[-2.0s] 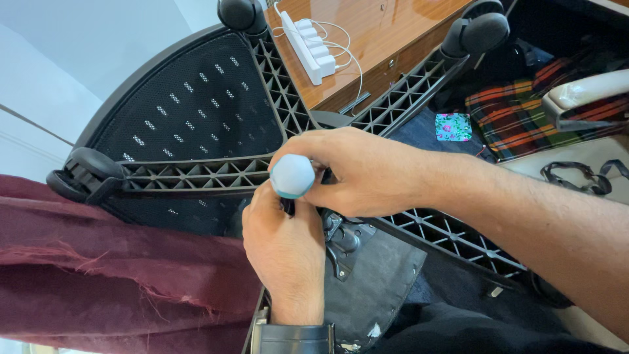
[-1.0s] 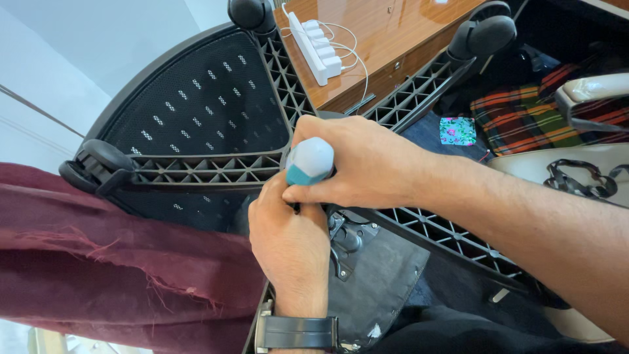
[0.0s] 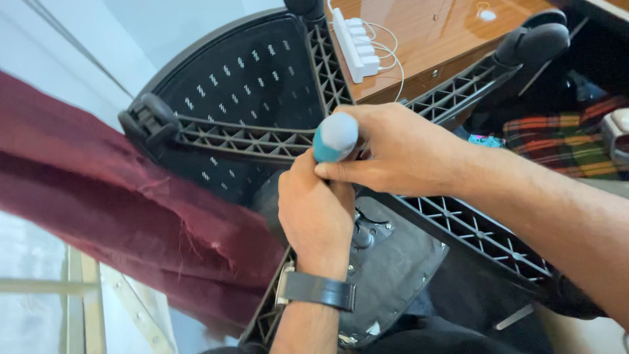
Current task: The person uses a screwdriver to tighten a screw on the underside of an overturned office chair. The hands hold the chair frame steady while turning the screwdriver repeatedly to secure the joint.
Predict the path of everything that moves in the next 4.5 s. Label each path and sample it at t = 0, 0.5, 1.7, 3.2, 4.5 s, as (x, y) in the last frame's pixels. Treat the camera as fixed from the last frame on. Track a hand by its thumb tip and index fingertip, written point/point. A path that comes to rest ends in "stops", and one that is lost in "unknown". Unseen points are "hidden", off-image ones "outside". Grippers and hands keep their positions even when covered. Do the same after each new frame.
teal and grey screwdriver: (333, 141) (370, 124) (371, 118) (356, 121) (368, 117)
left hand: (340, 169)/(332, 156) (337, 163)/(338, 149) (349, 164)/(346, 154) (345, 155)/(344, 144) (345, 154)/(340, 143)
right hand: (330, 175)/(335, 148) (344, 166)/(354, 145) (346, 159)/(352, 138) (344, 162)/(339, 133) (341, 155)/(342, 130)

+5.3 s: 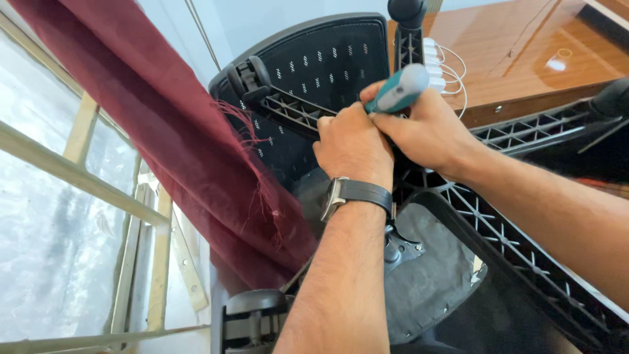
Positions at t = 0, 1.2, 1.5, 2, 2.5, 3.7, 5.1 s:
teal and grey screwdriver: (394, 94) (406, 91) (419, 87) (444, 89) (445, 97) (470, 99) (436, 83)
left hand: (371, 116)/(368, 120) (375, 123)/(354, 109) (381, 116)/(362, 91) (428, 119)/(425, 120) (423, 116)/(420, 112) (431, 125)/(424, 131) (436, 93)/(418, 59)
right hand: (370, 115)/(364, 100) (361, 118)/(374, 114) (374, 115)/(380, 94) (411, 112)/(419, 90) (406, 119)/(434, 68) (430, 105)/(483, 88) (426, 95)/(436, 70)

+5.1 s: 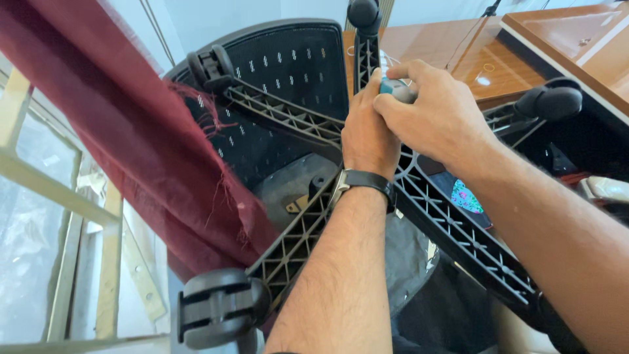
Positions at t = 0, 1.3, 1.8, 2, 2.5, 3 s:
teal and grey screwdriver: (394, 91) (391, 107) (407, 97) (405, 93) (404, 98) (401, 101)
left hand: (395, 100)/(379, 68) (395, 121)/(385, 77) (407, 121)/(393, 76) (408, 119)/(387, 76) (397, 114)/(391, 70) (398, 118)/(381, 75)
right hand: (385, 102)/(394, 79) (385, 126)/(412, 83) (403, 124)/(413, 77) (398, 114)/(418, 74) (396, 118)/(415, 62) (390, 122)/(386, 77)

